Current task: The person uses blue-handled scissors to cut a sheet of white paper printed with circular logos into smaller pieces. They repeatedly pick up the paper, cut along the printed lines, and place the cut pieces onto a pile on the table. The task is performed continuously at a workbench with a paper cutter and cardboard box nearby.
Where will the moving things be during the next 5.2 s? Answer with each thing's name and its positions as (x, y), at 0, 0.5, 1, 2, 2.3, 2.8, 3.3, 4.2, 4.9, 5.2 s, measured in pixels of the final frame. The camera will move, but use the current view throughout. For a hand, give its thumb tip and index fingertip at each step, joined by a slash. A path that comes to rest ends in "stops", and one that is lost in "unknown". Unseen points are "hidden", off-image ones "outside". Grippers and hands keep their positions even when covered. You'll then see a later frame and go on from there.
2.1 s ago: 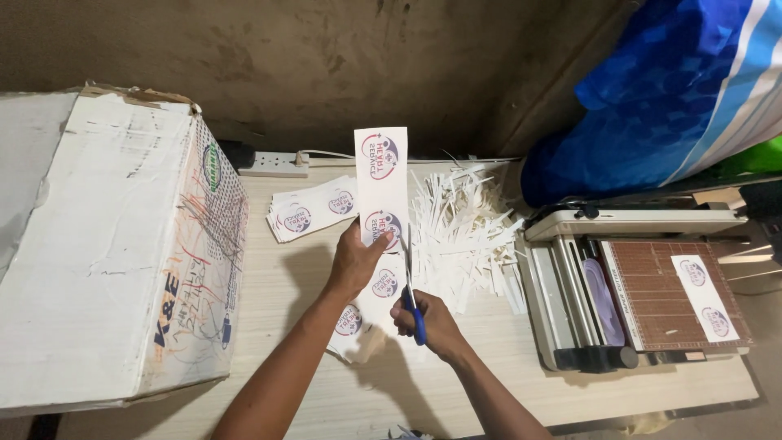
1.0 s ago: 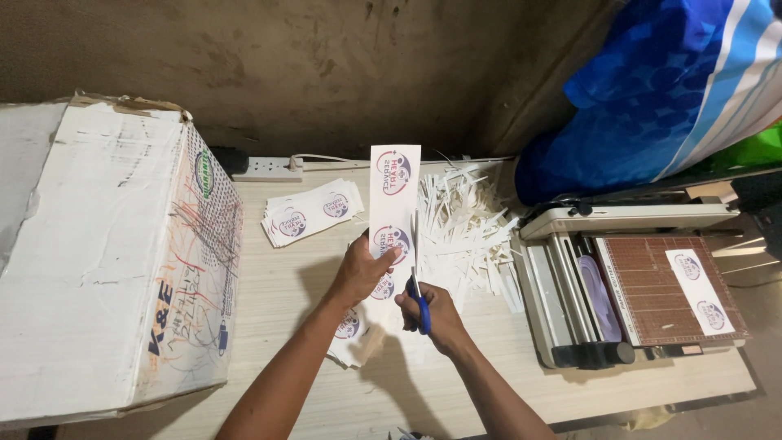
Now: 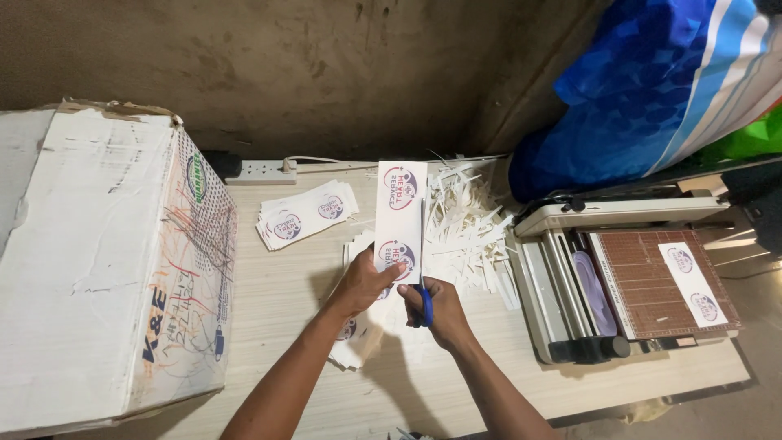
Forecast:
blue-handled scissors: (423, 279) (431, 273) (439, 270) (464, 253) (445, 290) (442, 299) stops
white paper strip with two logos: (401, 222) (413, 228) (420, 240) (377, 251) (324, 227) (300, 214) stops
white paper strip with two logos: (364, 321) (364, 321) (364, 321) (364, 321) (364, 321) (364, 321) (364, 321) (364, 321) (364, 321) (395, 277)
left hand: (405, 267)/(399, 252) (413, 277)/(406, 264) (414, 288)/(414, 271) (340, 268)/(340, 265) (300, 253)/(299, 249) (274, 243)/(266, 241) (386, 288)/(374, 266) (387, 289)/(370, 256) (386, 293)/(369, 265) (385, 294)/(370, 269)
right hand: (400, 286)/(409, 300) (405, 274)/(408, 287) (417, 272)/(416, 280) (444, 260)/(443, 265) (431, 310)/(450, 316) (438, 319)/(452, 322) stops

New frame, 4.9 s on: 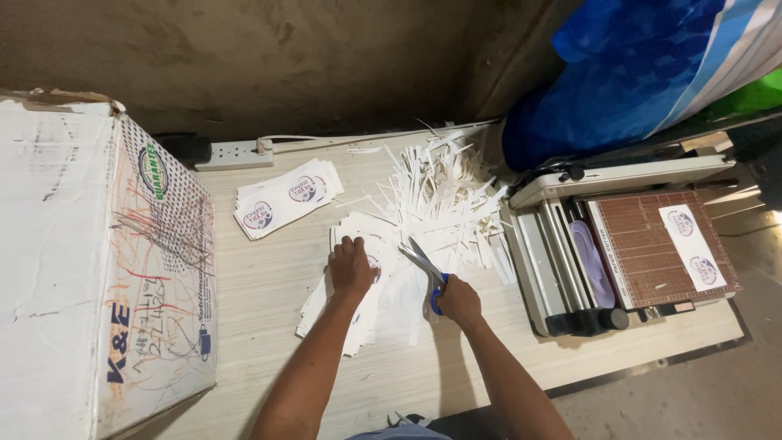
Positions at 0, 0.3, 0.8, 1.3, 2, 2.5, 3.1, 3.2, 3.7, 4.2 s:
blue-handled scissors: (431, 273) (432, 274) (450, 260) (434, 246) (397, 275) (393, 277) (409, 269) (421, 265) (435, 273) (459, 246)
white paper strip with two logos: (365, 288) (366, 291) (346, 259) (340, 252) (286, 247) (299, 238) (335, 231) (354, 233) (378, 233) (378, 239)
left hand: (378, 272)/(358, 243) (376, 273)/(360, 248) (332, 221)/(331, 212) (311, 239)/(310, 226) (357, 229)/(354, 219) (367, 226)/(365, 217) (394, 232)/(388, 219) (406, 235)/(400, 224) (424, 245)/(418, 237) (394, 271)/(404, 249)
right hand: (437, 289)/(449, 292) (436, 294)/(448, 293) (432, 280)/(445, 287) (407, 265)/(415, 266) (376, 302)/(381, 295) (371, 297)/(377, 300) (389, 285)/(395, 293) (398, 281)/(406, 290) (415, 285)/(422, 297) (430, 267)/(434, 262)

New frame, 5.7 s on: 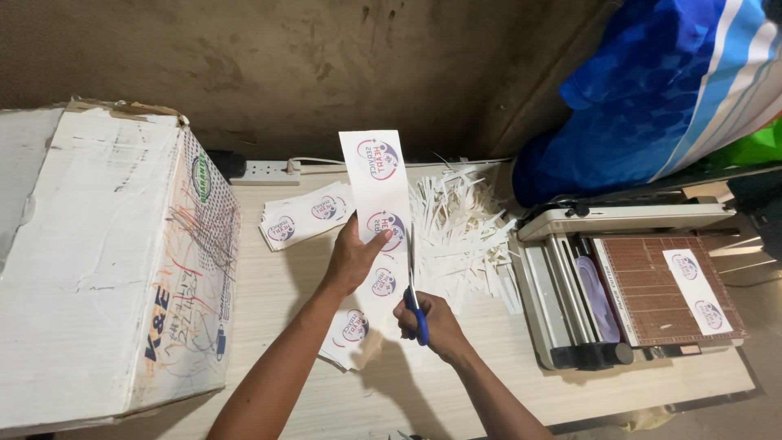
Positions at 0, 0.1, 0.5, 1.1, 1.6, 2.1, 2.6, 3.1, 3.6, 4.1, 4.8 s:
blue-handled scissors: (413, 291) (413, 293) (412, 295) (417, 285) (420, 283) (427, 278) (435, 269) (436, 269) (442, 266) (486, 236) (431, 269)
white paper strip with two logos: (379, 193) (378, 194) (381, 194) (390, 209) (391, 209) (399, 222) (407, 228) (409, 228) (416, 241) (410, 281) (356, 243)
left hand: (391, 232)/(384, 211) (390, 232)/(384, 211) (390, 235)/(384, 211) (397, 253)/(393, 230) (399, 252)/(394, 228) (405, 265)/(401, 241) (409, 274)/(403, 252) (411, 275)/(405, 253) (415, 284)/(415, 260) (391, 317)/(392, 282) (400, 253)/(400, 246)
right hand: (394, 309)/(399, 315) (395, 309)/(400, 316) (393, 309)/(403, 319) (396, 299)/(402, 308) (398, 297)/(407, 309) (404, 287)/(406, 295) (409, 274)/(407, 280) (411, 275)/(414, 284) (419, 271)/(419, 277) (454, 253)/(457, 253) (410, 285)/(409, 287)

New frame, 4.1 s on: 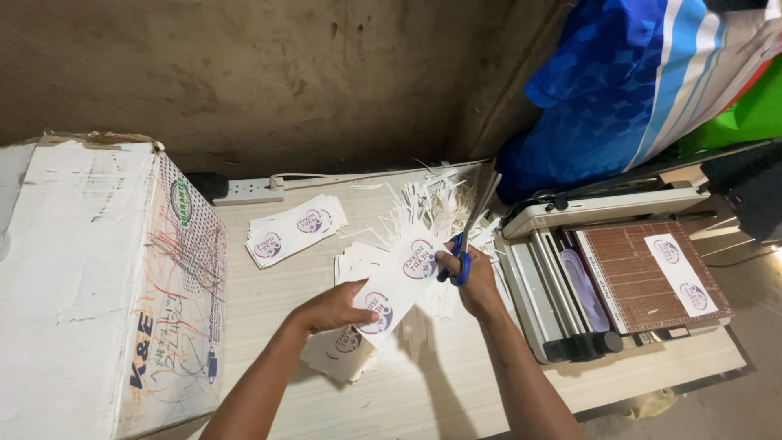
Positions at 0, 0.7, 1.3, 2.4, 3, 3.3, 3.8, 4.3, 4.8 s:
blue-handled scissors: (467, 235) (415, 271) (400, 291) (422, 278) (433, 263) (402, 300) (399, 296) (405, 287) (406, 286)
white paper strip with two logos: (396, 285) (339, 251) (333, 239) (352, 246) (389, 224) (357, 194) (367, 195) (381, 207) (381, 210)
left hand: (379, 321)/(379, 287) (383, 258)/(383, 251) (378, 245)/(376, 235) (392, 266)/(395, 262) (388, 267)/(382, 252) (367, 238)/(363, 226) (375, 239)/(371, 227) (386, 251)/(382, 239) (387, 254)/(385, 246)
right hand: (437, 253)/(440, 254) (395, 288)/(395, 291) (382, 310)/(387, 316) (401, 295)/(405, 303) (409, 281)/(412, 284) (383, 322)/(387, 324) (381, 312)/(387, 319) (385, 302)/(393, 311) (386, 301)/(394, 311)

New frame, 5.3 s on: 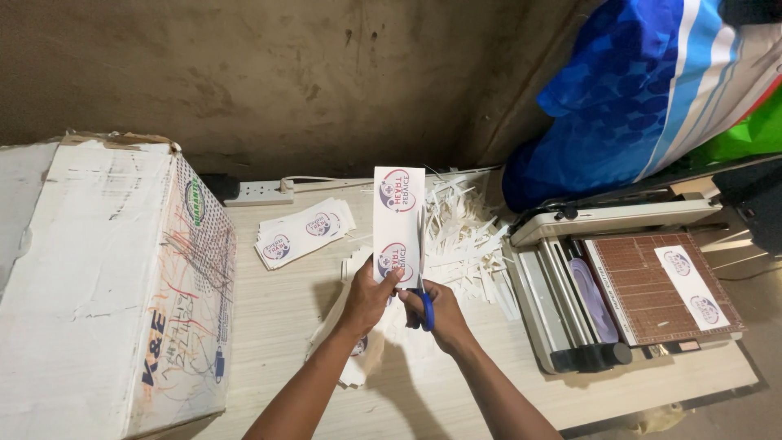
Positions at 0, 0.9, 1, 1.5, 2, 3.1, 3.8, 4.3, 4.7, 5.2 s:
blue-handled scissors: (423, 281) (429, 277) (431, 277) (435, 276) (428, 308) (440, 309) (441, 311) (469, 307) (471, 304) (467, 300)
white paper strip with two logos: (398, 226) (405, 239) (407, 241) (411, 251) (387, 306) (302, 242) stops
left hand: (402, 270)/(400, 258) (408, 281)/(408, 272) (408, 285)/(408, 276) (411, 294)/(410, 284) (358, 279)/(357, 271) (276, 265)/(273, 265) (376, 309)/(368, 294) (375, 286)/(372, 287) (407, 277)/(407, 263) (395, 266)/(392, 269)
right hand: (401, 291)/(402, 299) (407, 281)/(409, 291) (407, 283)/(408, 289) (412, 281)/(412, 289) (420, 332)/(426, 334) (433, 331)/(453, 320) (430, 331)/(453, 334) (456, 318)/(475, 313) (459, 315)/(477, 306) (454, 313)/(477, 301)

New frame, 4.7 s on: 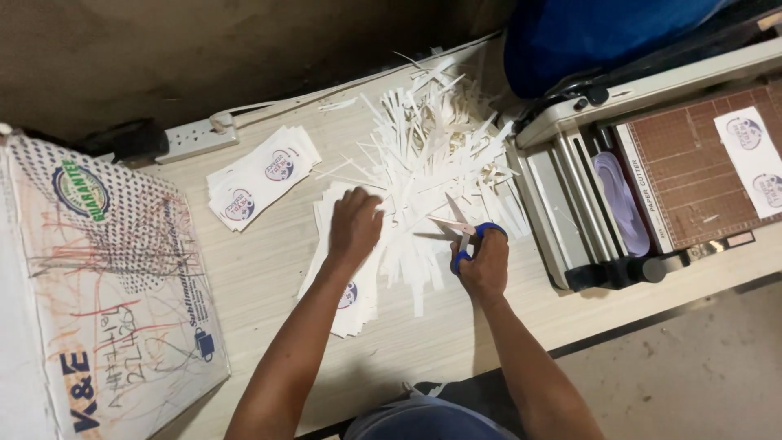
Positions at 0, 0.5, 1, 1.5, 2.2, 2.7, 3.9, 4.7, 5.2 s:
blue-handled scissors: (467, 232) (463, 226) (464, 229) (462, 231) (476, 216) (425, 245) (412, 220) (375, 280) (379, 274)
white paper strip with two logos: (360, 271) (360, 271) (360, 271) (360, 271) (351, 253) (351, 247) (331, 251) (282, 227) (288, 222)
left hand: (385, 212)/(383, 195) (371, 197)/(368, 201) (369, 230)/(365, 220) (367, 278)/(346, 257) (354, 268)/(350, 266) (358, 268)/(348, 268) (376, 272)/(376, 251) (328, 231)/(328, 214) (337, 229)/(339, 213)
right hand: (453, 246)/(475, 234) (449, 242)/(475, 225) (450, 243)/(477, 228) (450, 246)/(474, 233) (459, 241)/(480, 231) (407, 266)/(415, 262) (387, 253)/(394, 239) (354, 308)/(362, 303) (360, 296)/(374, 304)

